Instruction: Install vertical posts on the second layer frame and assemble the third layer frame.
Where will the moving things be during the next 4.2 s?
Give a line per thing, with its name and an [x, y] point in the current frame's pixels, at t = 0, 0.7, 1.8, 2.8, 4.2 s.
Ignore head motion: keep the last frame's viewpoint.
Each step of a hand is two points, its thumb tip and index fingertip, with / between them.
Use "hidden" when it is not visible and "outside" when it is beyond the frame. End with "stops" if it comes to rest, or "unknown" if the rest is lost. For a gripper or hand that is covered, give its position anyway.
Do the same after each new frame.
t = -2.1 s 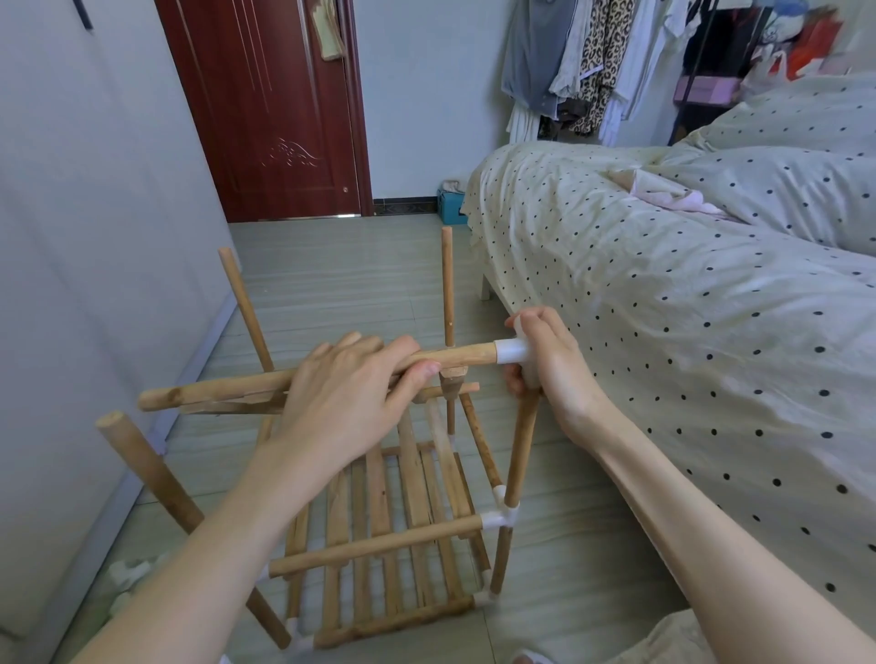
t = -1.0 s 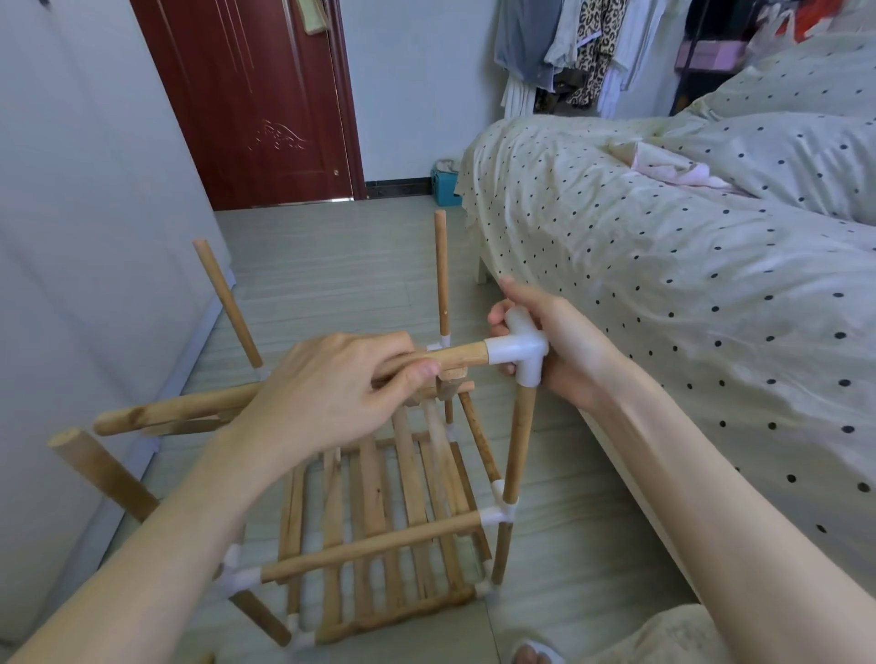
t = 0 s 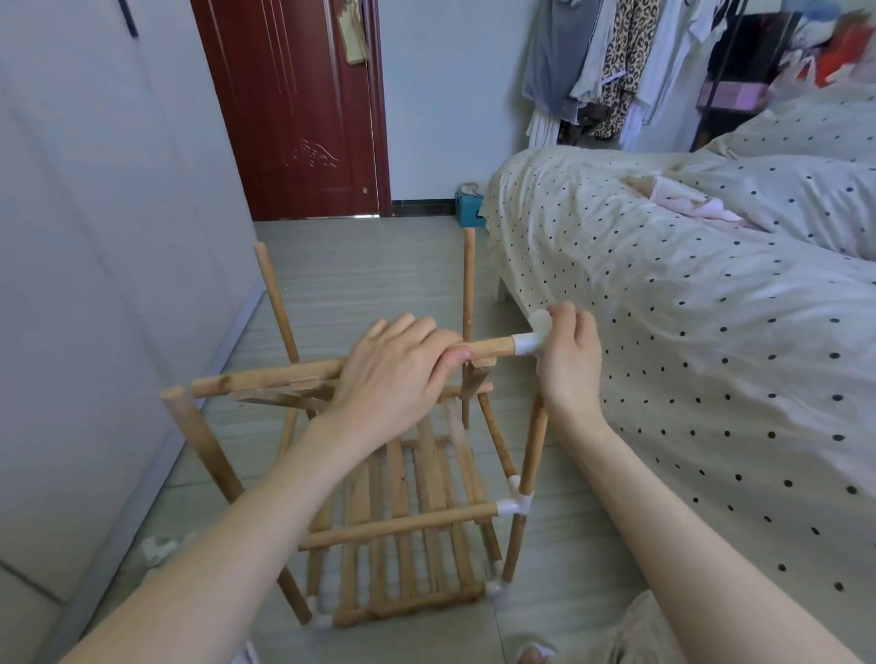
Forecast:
wooden rack frame: [397, 486] [403, 440] stops
slatted wooden shelf panel: [349, 383] [452, 343] [452, 343] [452, 343] [456, 352]
white plastic corner connector: [534, 337] [563, 308] stops
white plastic corner connector: hidden hidden [212, 578] [160, 392] [202, 327]
left hand: [463, 347]/[455, 342] [115, 522]/[147, 508] [195, 570]/[204, 557] [157, 392]/[135, 379] [204, 323]/[201, 307]
right hand: [558, 310]/[537, 317] [279, 541]/[286, 480] [268, 475]/[277, 431] [281, 423]/[296, 447] [271, 363]/[287, 344]

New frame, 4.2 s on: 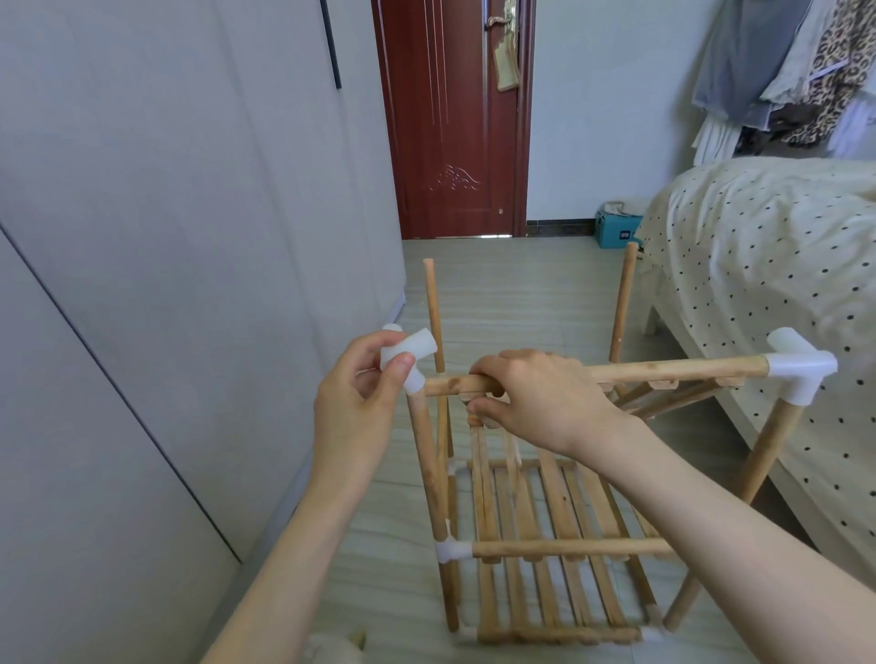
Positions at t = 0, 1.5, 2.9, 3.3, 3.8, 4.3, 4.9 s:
wooden rack frame: [547, 513] [547, 513] [542, 499] [546, 503] [543, 506] [539, 481] [552, 477]
slatted wooden shelf panel: [609, 390] [621, 374] [621, 393] [631, 393] [624, 390] [595, 377] [594, 397]
white plastic corner connector: [801, 364] [801, 364] [801, 364] [801, 364] [801, 364] [767, 303] [756, 272]
white plastic corner connector: [408, 352] [418, 372] [429, 390] [437, 387] [432, 387] [505, 392] [577, 379]
left hand: [408, 347]/[410, 333] [417, 368]/[424, 354] [450, 338]/[488, 361] [449, 341]/[487, 367] [450, 348]/[453, 362] [508, 360]/[530, 379] [497, 373]/[519, 379]
right hand: [456, 391]/[467, 372] [483, 359]/[491, 336] [509, 384]/[499, 367] [503, 382]/[491, 364] [506, 381]/[496, 365] [577, 378]/[566, 350] [572, 430]/[618, 350]

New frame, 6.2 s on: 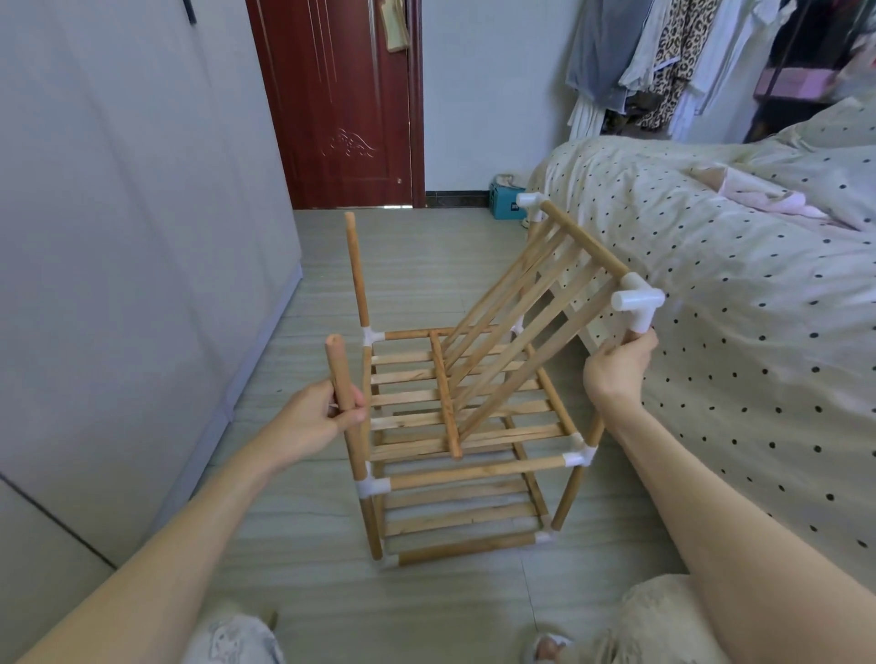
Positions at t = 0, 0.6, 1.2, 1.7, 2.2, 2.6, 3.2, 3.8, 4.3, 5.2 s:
wooden rack frame: [458, 424] [450, 404] [450, 404] [450, 404] [450, 404] [450, 404] [450, 404] [453, 421] stops
slatted wooden shelf panel: [527, 322] [508, 314] [508, 314] [508, 314] [508, 314] [508, 314] [508, 314] [499, 315] [494, 329] [496, 323]
white plastic corner connector: [638, 300] [612, 282] [612, 282] [612, 282] [612, 282] [612, 282] [608, 285] [612, 290] [611, 290] [606, 294]
round wooden rod: hidden hidden outside outside [224, 585] [323, 443] [387, 329] [423, 329] [418, 311] [423, 313]
left hand: [367, 413]/[366, 409] [322, 437]/[329, 427] [244, 647]/[244, 651] [241, 657]/[251, 646] [268, 525]/[279, 496] [390, 412]/[418, 391] [493, 298]/[510, 274] [530, 302]/[546, 272] [559, 301]/[553, 311] [528, 313]/[497, 310]
right hand: [612, 348]/[636, 329] [439, 462]/[435, 416] [344, 467]/[361, 423] [345, 469]/[360, 420] [369, 482]/[370, 441] [553, 334]/[546, 337] [629, 272]/[600, 289] [624, 276]/[598, 292] [627, 282]/[607, 260] [623, 280]/[599, 266]

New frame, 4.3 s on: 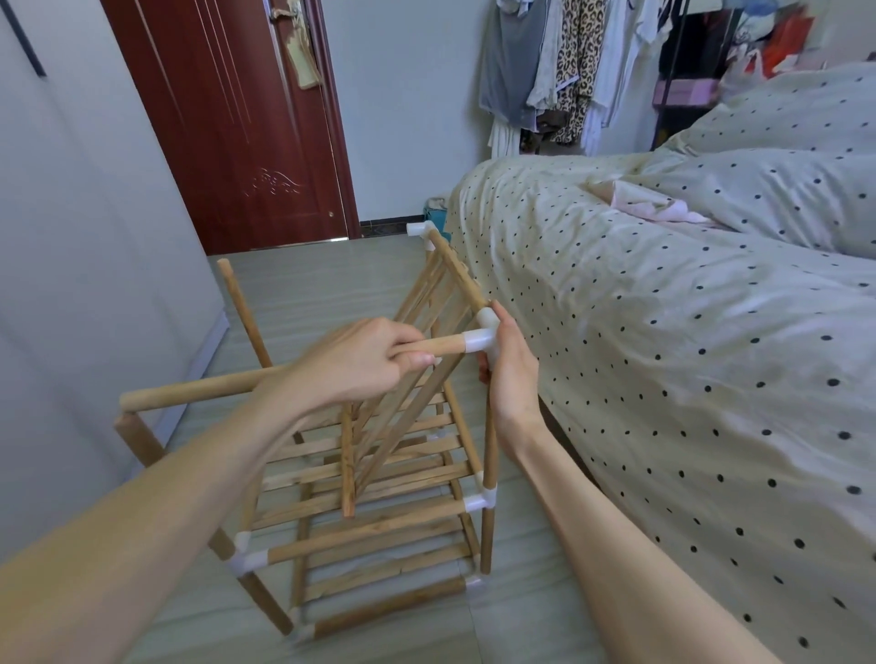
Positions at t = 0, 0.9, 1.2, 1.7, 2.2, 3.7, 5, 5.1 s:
slatted wooden shelf panel: [411, 370] [412, 362] [408, 359] [424, 344] stops
round wooden rod: [301, 372] [305, 374] [313, 372] [362, 358] stops
white plastic corner connector: outside outside outside outside outside [67, 552] [14, 472] [12, 469]
left hand: [435, 351]/[435, 360] [401, 370]/[365, 371] [365, 375]/[377, 331] [109, 543]/[156, 487] outside [45, 557]/[46, 536] [46, 453]/[16, 426] [61, 456]/[21, 431]
right hand: [506, 320]/[487, 296] [503, 317]/[484, 302] [478, 360]/[488, 341] [327, 522]/[344, 472] [208, 545]/[245, 536] [227, 606]/[245, 575] [146, 469]/[114, 456] [150, 475]/[119, 456]

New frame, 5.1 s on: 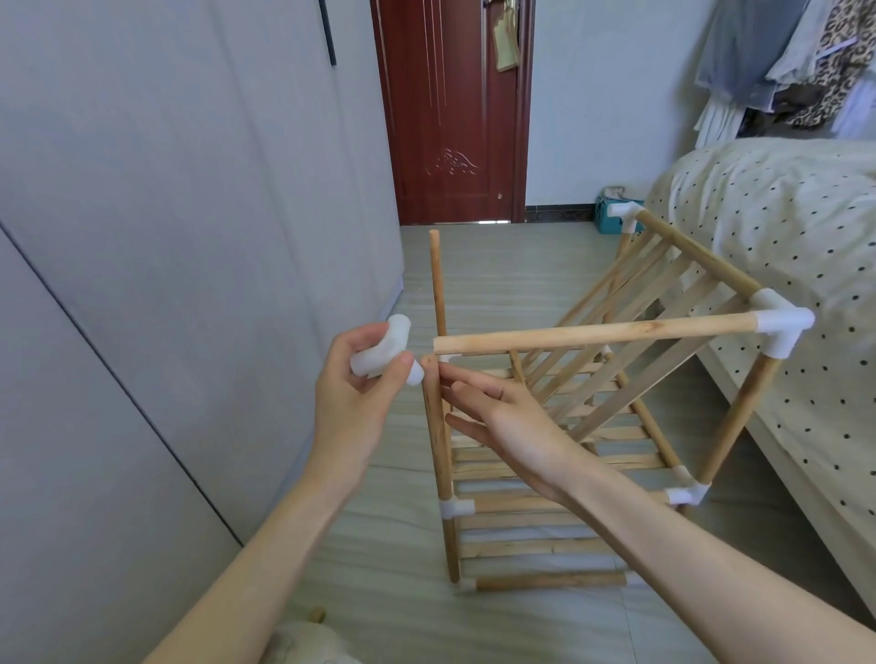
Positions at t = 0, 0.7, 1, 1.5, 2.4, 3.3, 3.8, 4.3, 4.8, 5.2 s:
round wooden rod: [597, 334] [597, 334] [597, 334] [597, 334] [597, 334] [593, 333] [599, 330] [607, 323] [617, 316] [611, 329]
white plastic corner connector: [387, 350] [412, 328] [417, 324] [390, 327] [396, 332] [422, 337] [434, 340] [432, 340] [423, 339] [433, 343]
left hand: [406, 350]/[389, 325] [430, 340]/[423, 307] [431, 341]/[428, 306] [401, 328]/[393, 313] [386, 311]/[395, 323] [435, 308]/[433, 302] [418, 326]/[441, 321] [440, 333]/[448, 331] [431, 328]/[436, 327] [442, 337]/[455, 332]
right hand: [450, 383]/[425, 363] [450, 384]/[428, 357] [451, 387]/[427, 358] [449, 382]/[428, 357] [449, 378]/[433, 361] [495, 357]/[491, 329] [508, 343]/[500, 333] [513, 328]/[508, 318] [523, 322]/[518, 311] [516, 342]/[512, 332]

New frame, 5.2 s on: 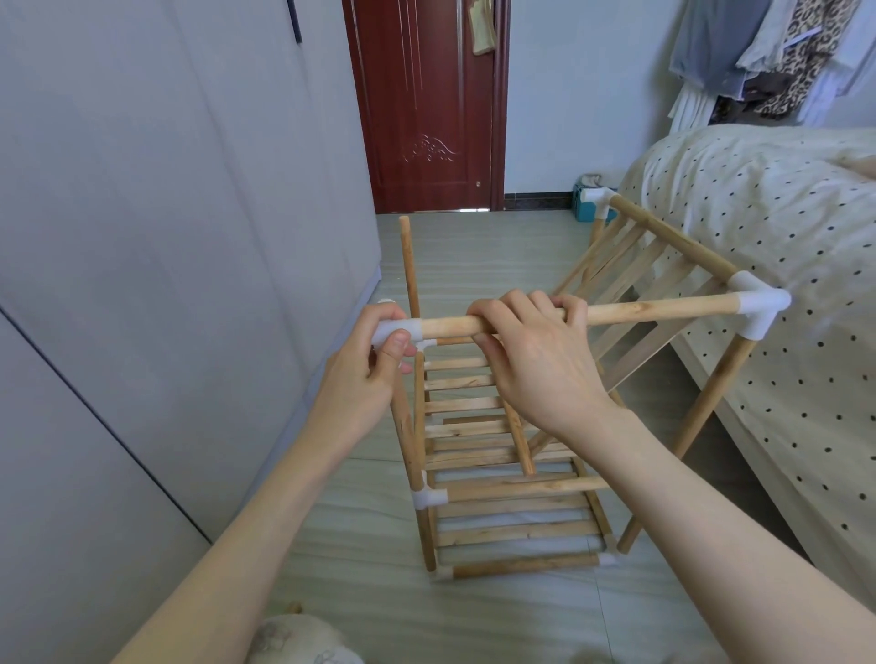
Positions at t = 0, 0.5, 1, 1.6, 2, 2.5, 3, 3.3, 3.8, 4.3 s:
wooden rack frame: [520, 438] [520, 438] [521, 434] [523, 422] [515, 407] [514, 403] [493, 410] [482, 436] [506, 444] [512, 435]
slatted wooden shelf panel: [616, 308] [616, 308] [598, 307] [603, 313] [587, 299] [578, 298] [555, 280] [542, 299] [550, 308] [542, 308]
white plastic corner connector: [760, 301] [760, 301] [759, 299] [726, 310] [733, 308] [741, 307] [690, 234] [694, 223] [684, 210] [675, 210]
white plastic corner connector: [598, 197] [598, 197] [602, 194] [612, 196] [597, 190] [587, 191] [507, 179] [479, 192] [465, 194] [469, 195]
round wooden rod: [580, 315] [580, 317] [571, 319] [543, 317] [555, 321] [567, 327] [603, 300] [673, 297] [681, 289] [687, 284]
white plastic corner connector: [396, 331] [408, 337] [396, 324] [369, 325] [383, 330] [399, 343] [499, 362] [628, 397] [659, 381] [675, 381]
left hand: [404, 326]/[417, 320] [424, 328]/[419, 328] [413, 308]/[406, 324] [351, 282]/[371, 301] [411, 278]/[434, 296] [415, 293]/[439, 302] [472, 321]/[499, 331] [593, 317]/[621, 350] [530, 412]/[527, 407] [532, 427]/[541, 421]
right hand: [482, 329]/[478, 319] [465, 329]/[457, 319] [590, 296]/[585, 277] [752, 270]/[702, 301] [725, 274]/[715, 294] [748, 277]/[719, 268] [621, 260]/[617, 272] [645, 293]/[636, 311] [657, 279]/[650, 301] [662, 295]/[656, 310]

